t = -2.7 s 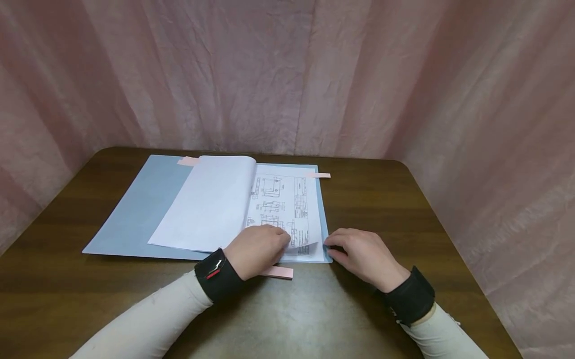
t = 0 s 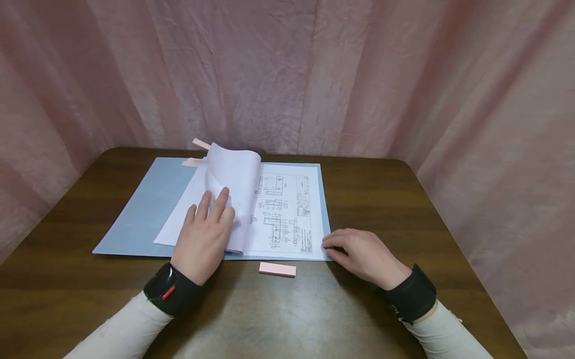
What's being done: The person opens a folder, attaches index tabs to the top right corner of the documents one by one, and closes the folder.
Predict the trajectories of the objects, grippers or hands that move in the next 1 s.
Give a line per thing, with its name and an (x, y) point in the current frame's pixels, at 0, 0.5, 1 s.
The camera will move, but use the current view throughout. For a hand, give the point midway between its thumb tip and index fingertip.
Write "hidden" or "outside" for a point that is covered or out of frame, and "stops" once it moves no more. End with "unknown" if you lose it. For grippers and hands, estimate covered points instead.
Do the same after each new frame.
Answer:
white drawing sheet: (231, 189) (217, 197) (215, 199)
left hand: (221, 223) (249, 226) (257, 230)

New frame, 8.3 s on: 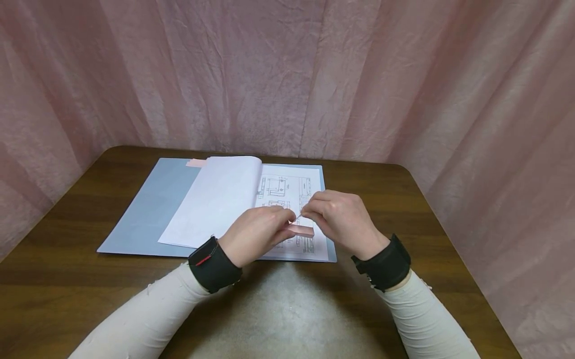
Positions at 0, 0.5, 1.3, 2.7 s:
pad of pink index tabs: (300, 230) (299, 223) (300, 221) (287, 261)
single pink index tab: (298, 218) (297, 216) (300, 213) (307, 206)
left hand: (292, 232) (291, 226) (292, 224) (280, 261)
right hand: (302, 215) (300, 214) (302, 214) (312, 206)

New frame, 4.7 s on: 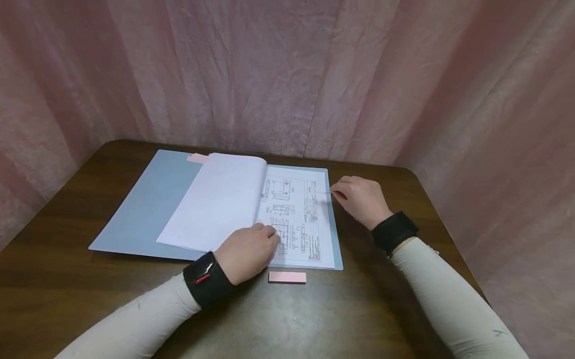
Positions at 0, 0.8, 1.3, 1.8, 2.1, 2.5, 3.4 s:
single pink index tab: (326, 192) (323, 177) stops
right hand: (330, 192) (327, 175) (327, 176) (326, 179) (326, 180) (326, 180) (326, 184)

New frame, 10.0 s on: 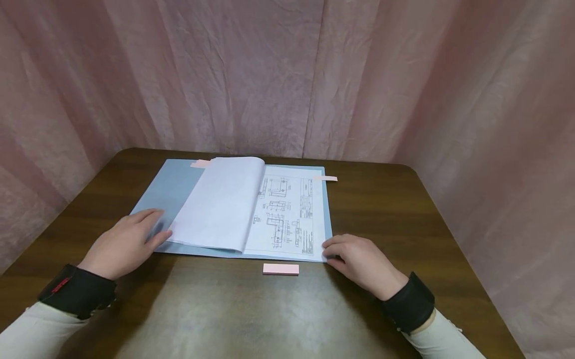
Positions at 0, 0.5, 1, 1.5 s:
light blue folder: (172, 202) (171, 203) (164, 197) (168, 174)
left hand: (166, 224) (133, 221) (121, 200) (141, 167)

